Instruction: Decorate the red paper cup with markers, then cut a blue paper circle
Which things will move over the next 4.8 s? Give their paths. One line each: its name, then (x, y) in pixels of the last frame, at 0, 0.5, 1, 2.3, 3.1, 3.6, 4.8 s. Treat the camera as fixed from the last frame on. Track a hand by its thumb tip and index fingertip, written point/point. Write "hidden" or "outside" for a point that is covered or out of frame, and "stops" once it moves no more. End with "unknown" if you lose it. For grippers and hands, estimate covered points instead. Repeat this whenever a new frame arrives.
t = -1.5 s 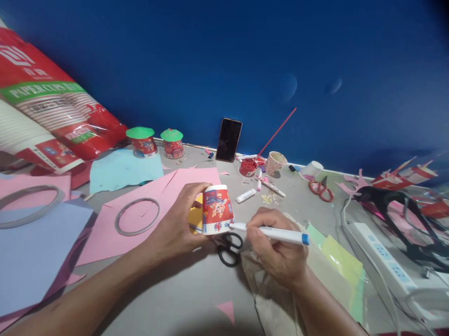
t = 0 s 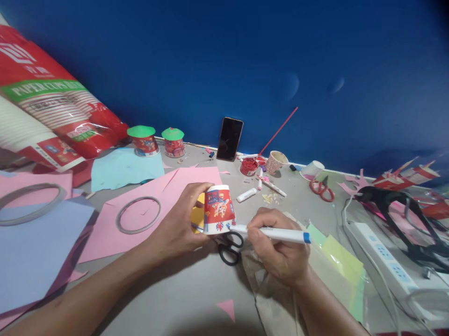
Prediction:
red printed paper cup: (219, 210) (219, 210) (219, 210) (212, 214) stops
white marker with blue end: (271, 233) (271, 233) (272, 232) (262, 240) (254, 242) stops
left hand: (216, 227)/(215, 188) (219, 226)/(215, 188) (215, 228)/(214, 188) (218, 232)/(215, 191) (221, 234)/(218, 192) stops
right hand: (252, 225)/(249, 239) (251, 225)/(248, 237) (255, 223)/(251, 236) (245, 231)/(242, 241) (236, 234)/(234, 246) stops

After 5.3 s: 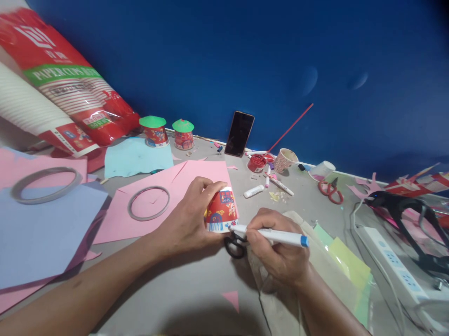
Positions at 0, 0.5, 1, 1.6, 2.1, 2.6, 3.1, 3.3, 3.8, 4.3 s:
red printed paper cup: (221, 210) (222, 209) (222, 209) (223, 210) (224, 207) (224, 198) (225, 201) (230, 197) (215, 203) (211, 193)
white marker with blue end: (269, 234) (269, 233) (267, 233) (267, 233) (282, 226) (262, 198) (254, 198) (255, 196) (247, 203) (265, 202)
left hand: (229, 229)/(229, 186) (230, 228)/(227, 185) (231, 230)/(228, 185) (230, 231)/(228, 186) (227, 225)/(228, 183) (231, 218)/(221, 175) (229, 232)/(222, 176) (222, 209)/(226, 181) (223, 204)/(219, 188) (185, 162)/(205, 164)
right hand: (250, 227)/(248, 238) (252, 225)/(249, 237) (251, 225)/(249, 236) (250, 226)/(248, 237) (263, 216)/(256, 217) (237, 214)/(250, 186) (228, 228)/(246, 181) (231, 218)/(250, 179) (228, 224)/(242, 185) (255, 201)/(252, 188)

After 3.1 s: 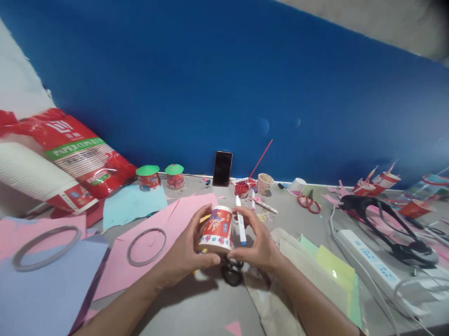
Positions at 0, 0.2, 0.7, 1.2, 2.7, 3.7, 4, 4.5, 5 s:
red printed paper cup: (217, 230) (220, 225) (209, 233) (205, 225) (194, 220) (205, 210) stops
white marker with blue end: (241, 222) (241, 221) (234, 229) (249, 225) (256, 197) (260, 205) (271, 199) (269, 195) (253, 202)
left hand: (223, 256)/(213, 208) (214, 236)/(216, 212) (216, 232)/(211, 219) (180, 202)/(197, 199) (187, 213)/(189, 204) (203, 226)/(192, 199) (207, 216)/(191, 192) (213, 207)/(197, 189) (209, 214)/(198, 195)
right hand: (223, 254)/(232, 209) (224, 245)/(234, 207) (223, 251)/(228, 213) (242, 225)/(237, 214) (253, 185)/(251, 197) (257, 194)/(257, 204) (266, 189)/(268, 198) (270, 186)/(264, 192) (254, 201)/(248, 198)

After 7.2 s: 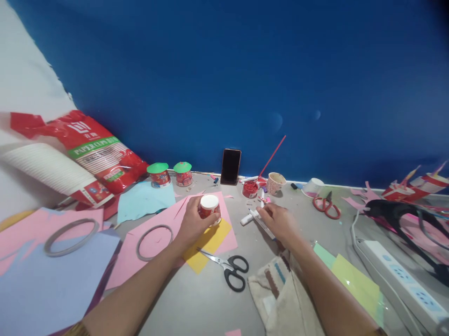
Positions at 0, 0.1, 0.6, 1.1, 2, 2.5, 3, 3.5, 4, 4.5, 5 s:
white marker with blue end: (263, 224) (262, 224) (262, 223) (262, 223) (262, 223) (263, 223) (273, 208) (275, 213) stops
white glue stick: (249, 217) (249, 217) (249, 217) (249, 217) (249, 217) (249, 217) (249, 217) (248, 216) (250, 214) (248, 213) (231, 223)
left hand: (216, 213)/(209, 199) (215, 210)/(209, 199) (216, 210)/(207, 198) (216, 211)/(207, 197) (218, 215)/(209, 198) (218, 214)/(210, 198) (217, 214)/(210, 198) (217, 215)/(211, 199) (223, 219)/(219, 207) (223, 218)/(211, 193) (233, 225)/(228, 224)
right hand: (259, 208)/(263, 218) (259, 207)/(262, 218) (273, 202)/(271, 209) (277, 203)/(275, 211) (272, 207)/(272, 215) (260, 218)/(266, 221) (275, 211)/(275, 212) (249, 220)/(242, 219) (246, 214)/(245, 211) (248, 216)/(246, 214) (234, 236)/(239, 224)

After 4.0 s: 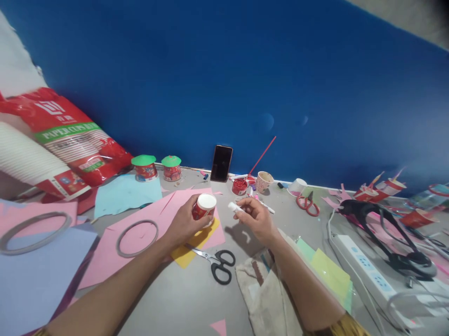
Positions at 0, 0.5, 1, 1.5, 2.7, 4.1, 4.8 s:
red printed paper cup: (204, 208) (199, 209) (201, 203) (201, 203) (201, 203) (213, 223) (218, 227)
white glue stick: (239, 210) (237, 209) (221, 217) (218, 218) (225, 222) (237, 218) (247, 209)
left hand: (211, 215)/(208, 203) (212, 213)/(201, 188) (222, 220)/(218, 219) (218, 220)/(215, 217) (217, 212)/(214, 213) (222, 235)/(220, 215) (211, 234)/(223, 214)
right hand: (235, 210)/(234, 208) (237, 211)/(235, 210) (223, 230)/(228, 220) (224, 225)/(226, 229) (228, 221)/(223, 224) (234, 219)/(230, 218) (246, 205)/(246, 212)

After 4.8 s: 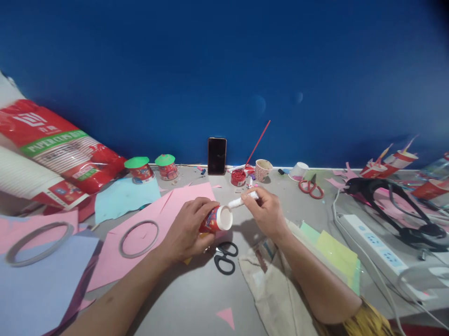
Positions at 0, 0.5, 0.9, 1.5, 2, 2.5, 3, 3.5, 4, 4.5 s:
red printed paper cup: (217, 220) (211, 213) (214, 219) (208, 212) (216, 225) (222, 243) (220, 238) (214, 220) (211, 214) (216, 217)
white glue stick: (243, 200) (238, 207) (235, 207) (240, 204) (242, 202) (241, 214) (241, 214) (246, 205) (241, 206) (248, 190)
left hand: (211, 228)/(220, 207) (209, 222)/(215, 203) (220, 228)/(220, 208) (214, 224)/(216, 207) (216, 242)/(226, 220) (221, 262)/(231, 250) (224, 258)/(232, 239) (216, 236)/(222, 214) (216, 223)/(216, 209) (220, 229)/(220, 210)
right hand: (242, 195)/(243, 202) (235, 205)/(238, 212) (232, 208)/(231, 210) (237, 203)/(236, 206) (240, 195)/(245, 205) (236, 208)/(239, 211) (238, 213)/(238, 214) (244, 199)/(247, 205) (239, 200)/(241, 206) (246, 191)/(246, 190)

